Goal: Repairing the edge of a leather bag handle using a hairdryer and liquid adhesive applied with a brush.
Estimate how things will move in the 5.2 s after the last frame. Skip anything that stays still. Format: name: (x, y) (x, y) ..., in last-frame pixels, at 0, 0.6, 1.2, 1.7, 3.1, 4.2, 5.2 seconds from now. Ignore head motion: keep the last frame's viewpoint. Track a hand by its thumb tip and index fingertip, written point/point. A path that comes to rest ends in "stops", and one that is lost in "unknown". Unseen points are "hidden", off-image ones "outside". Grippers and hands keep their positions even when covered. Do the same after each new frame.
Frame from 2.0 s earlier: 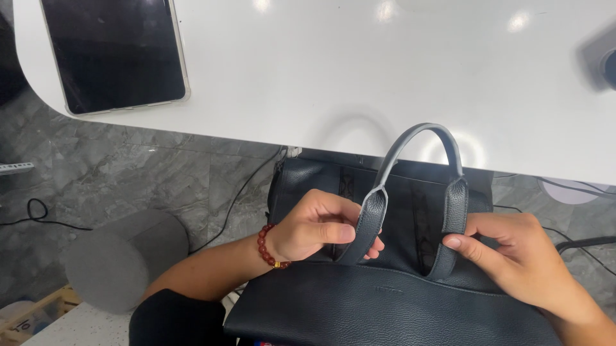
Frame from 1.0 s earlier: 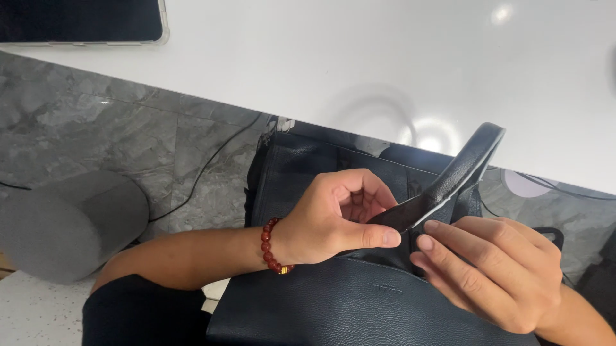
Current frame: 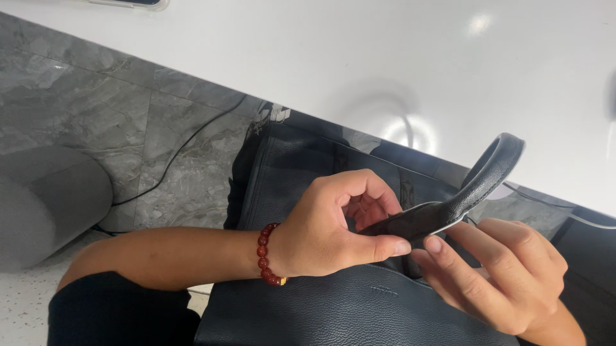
dark leather bag: (380, 269) (385, 268) (405, 275) (418, 287) (420, 284) (398, 273) (407, 282)
left hand: (402, 250)/(394, 218) (396, 247)/(394, 215) (397, 243)/(409, 215) (438, 246)/(459, 228) (433, 262)/(438, 239) (418, 253)/(416, 252) (400, 230)/(408, 213)
right hand: (419, 248)/(429, 233) (438, 248)/(454, 235) (515, 234)/(565, 152) (513, 253)/(551, 183) (510, 236)/(554, 197) (508, 237)/(552, 220) (530, 236)/(516, 207)

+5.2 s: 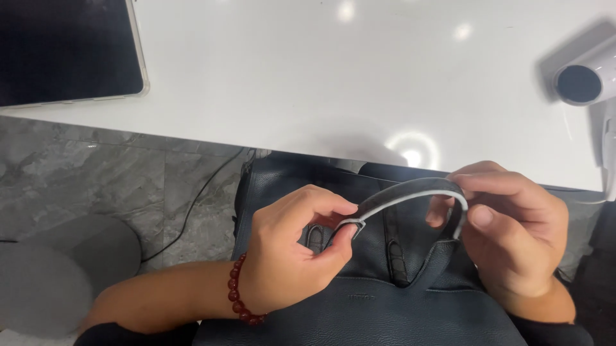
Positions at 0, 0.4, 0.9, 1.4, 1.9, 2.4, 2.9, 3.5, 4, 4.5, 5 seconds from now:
dark leather bag: (368, 272) (373, 274) (379, 270) (379, 265) (378, 265) (378, 266) (399, 274) (408, 283) (405, 283) (409, 284) (408, 287)
left hand: (354, 225)/(350, 206) (349, 226)/(349, 205) (349, 229)/(349, 208) (348, 231)/(346, 211) (348, 232)/(345, 212) (344, 233)/(341, 209) (414, 217)/(436, 199) (426, 218)/(451, 204) (423, 211)/(441, 205) (424, 212)/(442, 207) (438, 225)/(447, 211)
right hand: (480, 213)/(463, 187) (461, 218)/(451, 196) (433, 211)/(466, 187) (431, 200)/(465, 195) (431, 201)/(460, 196) (426, 195)/(456, 195) (422, 213)/(464, 208) (425, 216)/(459, 213) (410, 222)/(450, 211) (417, 216)/(452, 216) (408, 218)/(442, 218)

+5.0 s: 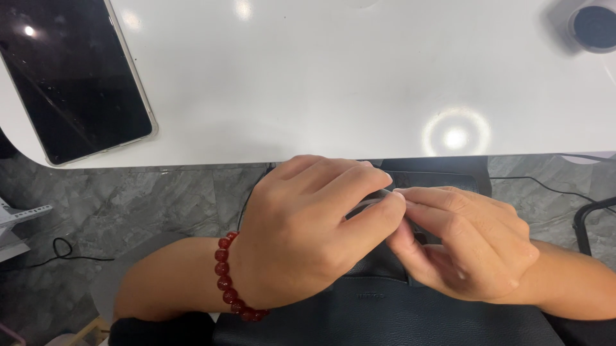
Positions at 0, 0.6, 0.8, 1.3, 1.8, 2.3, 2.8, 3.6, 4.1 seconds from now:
dark leather bag: (373, 275) (374, 273) (374, 271) (378, 271) (375, 270) (372, 269) (367, 269) (363, 270) (371, 261)
left hand: (392, 212)/(392, 197) (394, 213)/(365, 220) (402, 213)/(372, 213) (393, 212)/(385, 209) (379, 205)/(371, 196) (382, 199)/(377, 186) (384, 198)/(383, 194) (380, 194)/(364, 178) (333, 218)/(349, 193)
right hand: (381, 208)/(410, 204) (377, 220)/(411, 215) (383, 213)/(412, 210) (387, 211)/(412, 210) (389, 210)/(412, 211) (388, 207)/(415, 192) (387, 204)/(407, 194) (390, 192)/(411, 177) (422, 164)/(437, 149)

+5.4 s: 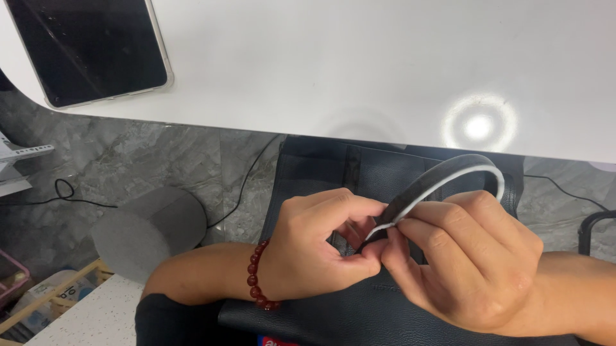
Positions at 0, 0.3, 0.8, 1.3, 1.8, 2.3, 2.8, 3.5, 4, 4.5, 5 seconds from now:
dark leather bag: (390, 264) (393, 265) (396, 264) (399, 263) (398, 260) (397, 259) (401, 258) (411, 261) (407, 263) (400, 263) (375, 257)
left hand: (385, 242)/(389, 211) (376, 239)/(379, 206) (381, 242)/(381, 214) (381, 244)/(381, 215) (375, 239)/(377, 210) (373, 236)/(374, 205) (369, 249)/(369, 226) (375, 248)/(385, 230) (367, 232)/(382, 213) (375, 232)/(381, 200) (366, 239)/(368, 200)
right hand: (390, 221)/(407, 218) (387, 222)/(408, 212) (385, 224)/(401, 222) (385, 232)/(404, 224) (382, 229)/(398, 220) (382, 233)/(401, 214) (392, 258)/(404, 247) (391, 257)/(411, 235) (387, 255)/(401, 226) (389, 243)/(395, 226) (406, 221)/(421, 203)

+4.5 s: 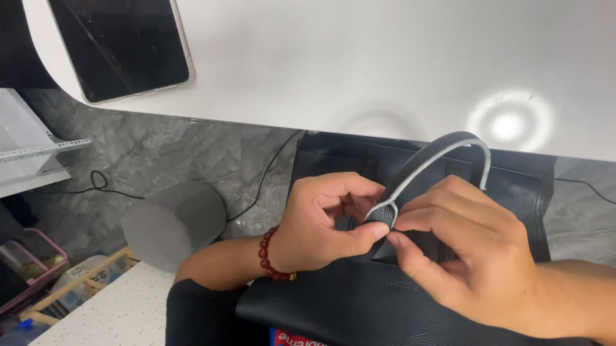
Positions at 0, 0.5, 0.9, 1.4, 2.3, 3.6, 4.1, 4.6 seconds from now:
dark leather bag: (404, 261) (383, 254) (351, 251) (352, 252) (366, 245) (475, 197) (504, 218) (452, 228)
left hand: (381, 230)/(387, 198) (371, 236)/(374, 197) (358, 220)/(364, 198) (364, 222)/(359, 206) (352, 211)/(382, 217) (374, 176)/(374, 175) (400, 201)/(417, 188) (405, 206)/(430, 194)
right hand: (393, 241)/(400, 224) (412, 219)/(426, 202) (375, 221)/(386, 204) (393, 215)/(404, 202) (400, 185)/(385, 145) unknown

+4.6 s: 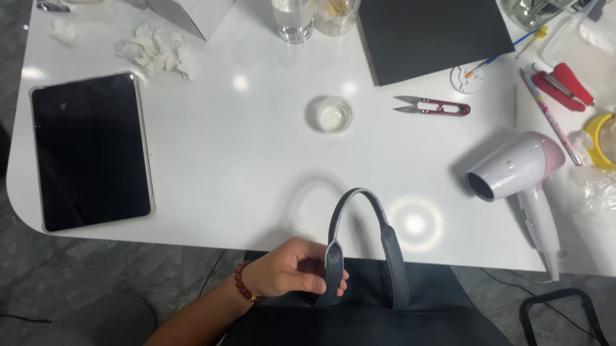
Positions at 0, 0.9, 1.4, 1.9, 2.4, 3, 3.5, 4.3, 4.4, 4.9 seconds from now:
dark leather bag: (358, 303) (333, 318) (333, 318) (333, 318) (333, 318) (333, 318) (325, 320) (307, 309) stops
small clear plastic cup: (334, 115) (336, 126) (339, 137) (340, 140) (336, 139) (338, 134) (338, 134) hidden hidden hidden
thin blue paintbrush: hidden (350, 114) (349, 122) (352, 117) (344, 119) (438, 194) (444, 307) (371, 286) (370, 285) (365, 276)
left hand: (324, 288)/(341, 279) (335, 152)/(325, 87) (337, 153)/(331, 104) (337, 157)/(328, 108) (335, 156)/(320, 106) (282, 286)/(294, 282) (316, 306)/(329, 305) (310, 291)/(322, 292) stops
right hand: (541, 110)/(539, 100) (346, 116)/(350, 111) (343, 125)/(347, 121) (344, 119)/(352, 118) (339, 121)/(348, 120) (457, 191)/(446, 196) (455, 311)/(445, 294) (365, 288)/(373, 276) (364, 287)/(371, 275) (359, 283)/(359, 267)

